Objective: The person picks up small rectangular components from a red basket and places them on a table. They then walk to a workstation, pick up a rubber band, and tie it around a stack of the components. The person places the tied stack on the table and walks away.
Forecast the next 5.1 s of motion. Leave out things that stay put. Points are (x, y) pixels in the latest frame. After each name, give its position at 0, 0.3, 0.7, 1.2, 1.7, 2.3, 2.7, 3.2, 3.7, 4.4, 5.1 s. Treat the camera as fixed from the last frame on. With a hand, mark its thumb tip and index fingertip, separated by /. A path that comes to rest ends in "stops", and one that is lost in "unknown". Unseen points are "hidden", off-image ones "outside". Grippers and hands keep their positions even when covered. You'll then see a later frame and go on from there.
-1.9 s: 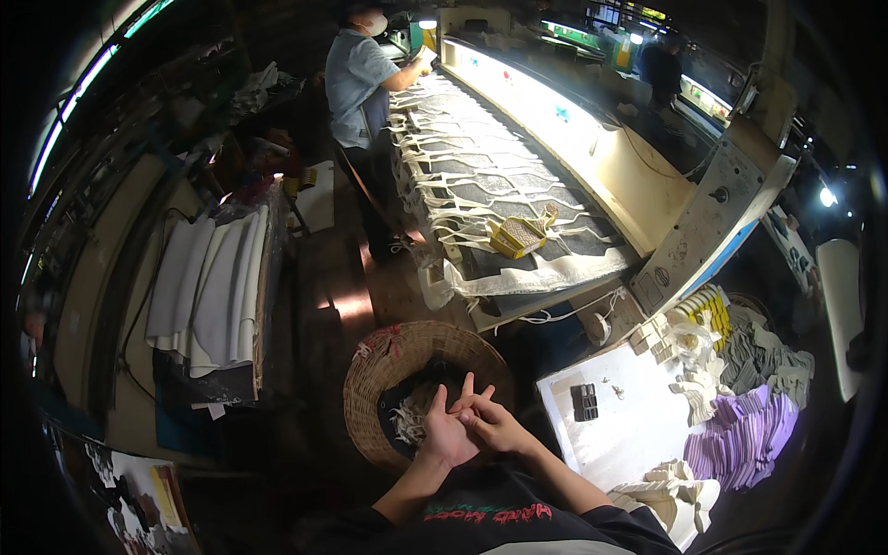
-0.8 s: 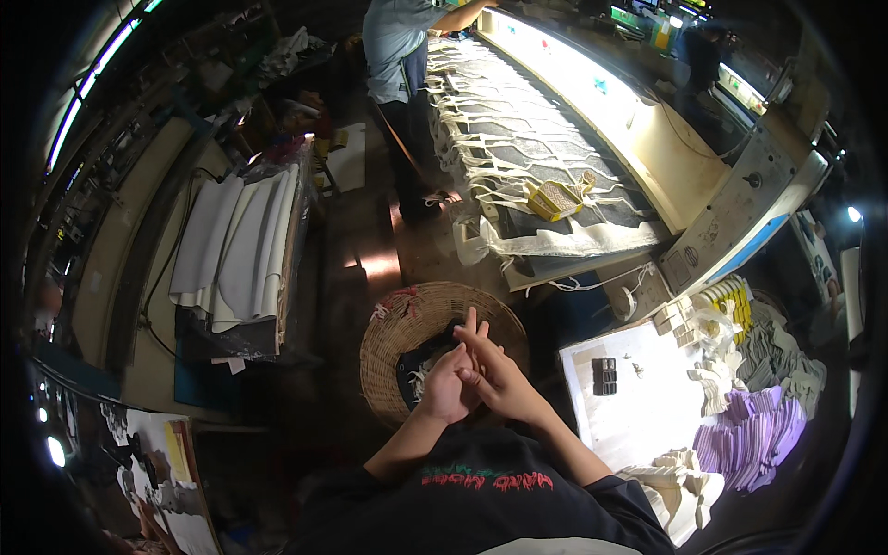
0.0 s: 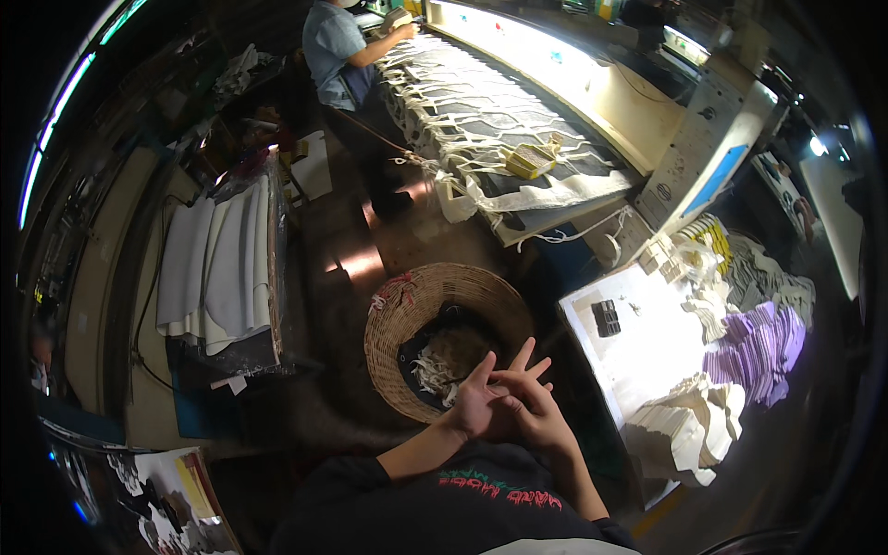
left hand: (492, 353)/(530, 344) (577, 411)/(608, 402) (676, 542)/(678, 546) (691, 548)/(679, 548) (726, 475)/(727, 470) (770, 418)/(770, 414) (794, 397)/(792, 399) (773, 499)/(769, 505) outside unknown
right hand: (504, 396)/(498, 380) (572, 446)/(566, 442) outside outside/(656, 554) outside (750, 495)/(745, 496) (724, 501)/(721, 500) (670, 519)/(673, 514) (652, 550)/(648, 547) outside unknown

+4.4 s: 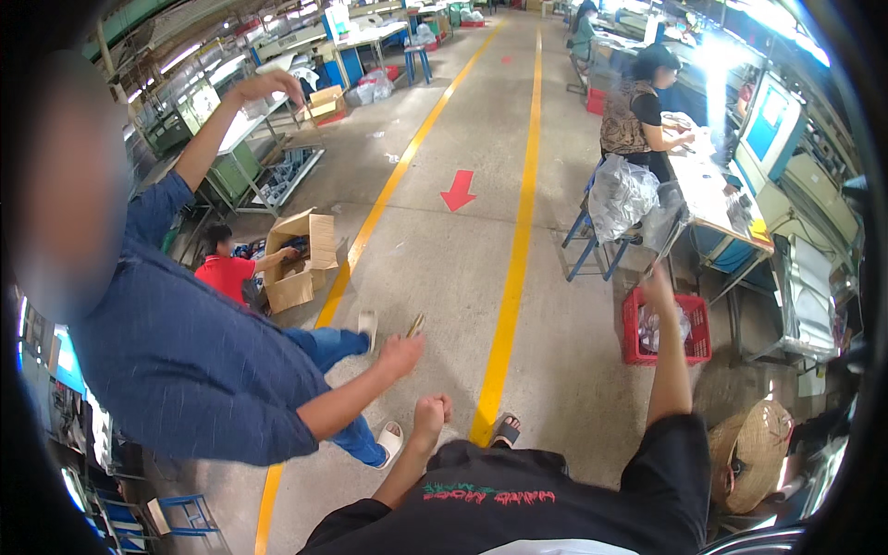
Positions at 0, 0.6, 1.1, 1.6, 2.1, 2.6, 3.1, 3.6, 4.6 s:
left hand: (441, 406)/(444, 409) (463, 168)/(466, 166) (458, 160)/(457, 161) (485, 105)/(485, 106) (498, 73)/(497, 72) (504, 60)/(503, 60) (512, 46)/(512, 46) (517, 37)/(516, 37) (522, 24)/(522, 25)
right hand: (641, 274)/(650, 255) (526, 145)/(525, 143) (549, 152)/(553, 160) (554, 125)/(554, 130) (559, 89)/(560, 92) (551, 69)/(551, 71) (555, 56)/(555, 58) (553, 45)/(553, 47) (551, 31)/(551, 32)

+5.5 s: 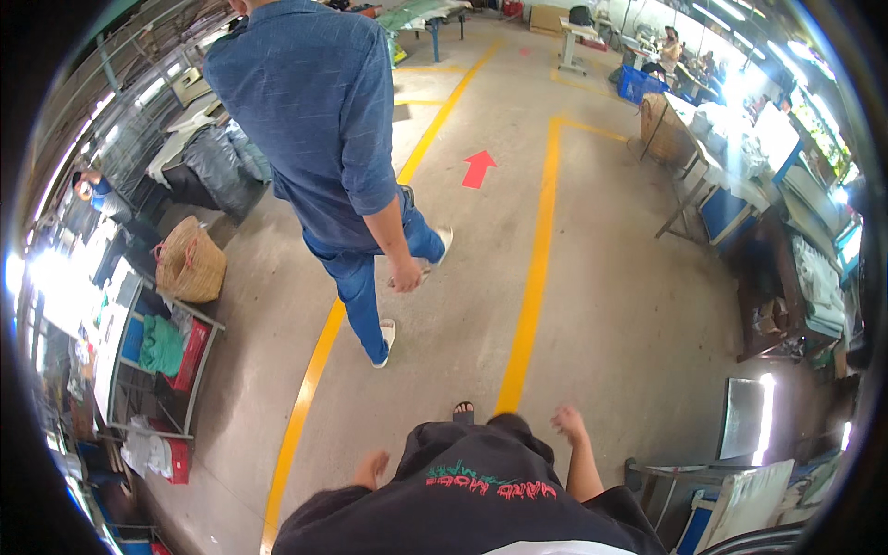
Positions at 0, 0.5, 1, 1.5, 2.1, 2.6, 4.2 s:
left hand: (389, 457)/(384, 465) (445, 237)/(446, 240) (451, 177)/(448, 179) (482, 91)/(475, 94) (468, 64)/(473, 76) (462, 46)/(462, 54) (463, 25)/(459, 28)
right hand: (560, 413)/(558, 413) (583, 312)/(582, 319) (554, 150)/(552, 154) (551, 140)/(551, 145) (525, 76)/(526, 80) (528, 60)/(529, 62) (504, 26)/(504, 29)

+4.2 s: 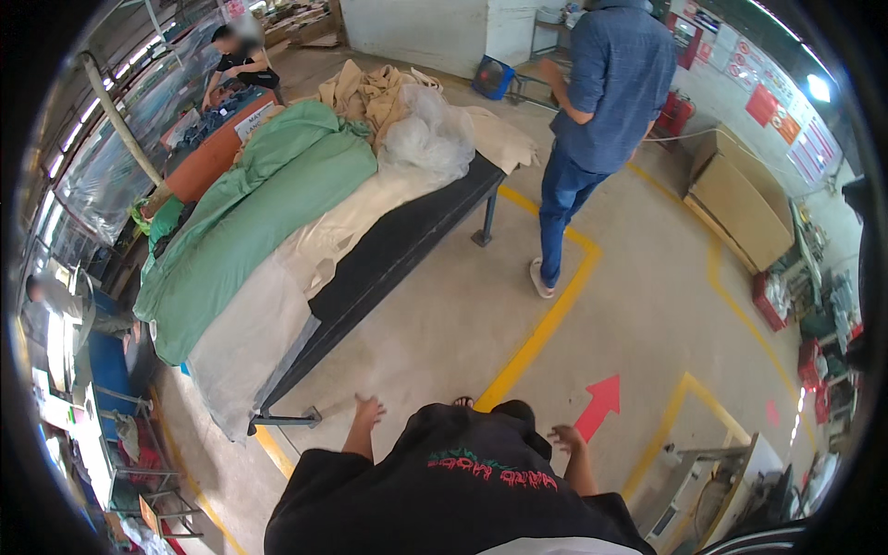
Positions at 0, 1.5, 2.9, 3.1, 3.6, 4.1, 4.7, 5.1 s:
left hand: (372, 395)/(358, 394) (500, 246)/(504, 248) (555, 127)/(555, 128) (560, 114)/(561, 116) (571, 100)/(572, 99) (569, 70)/(569, 70) (586, 67)/(586, 64) (596, 59)/(595, 59)
right hand: (553, 429)/(550, 428) (593, 207)/(590, 212) (626, 153)/(625, 158) (626, 148)/(625, 153) (624, 103)/(622, 104) (624, 108)/(623, 112) (634, 74)/(634, 76) (634, 86)/(634, 88)

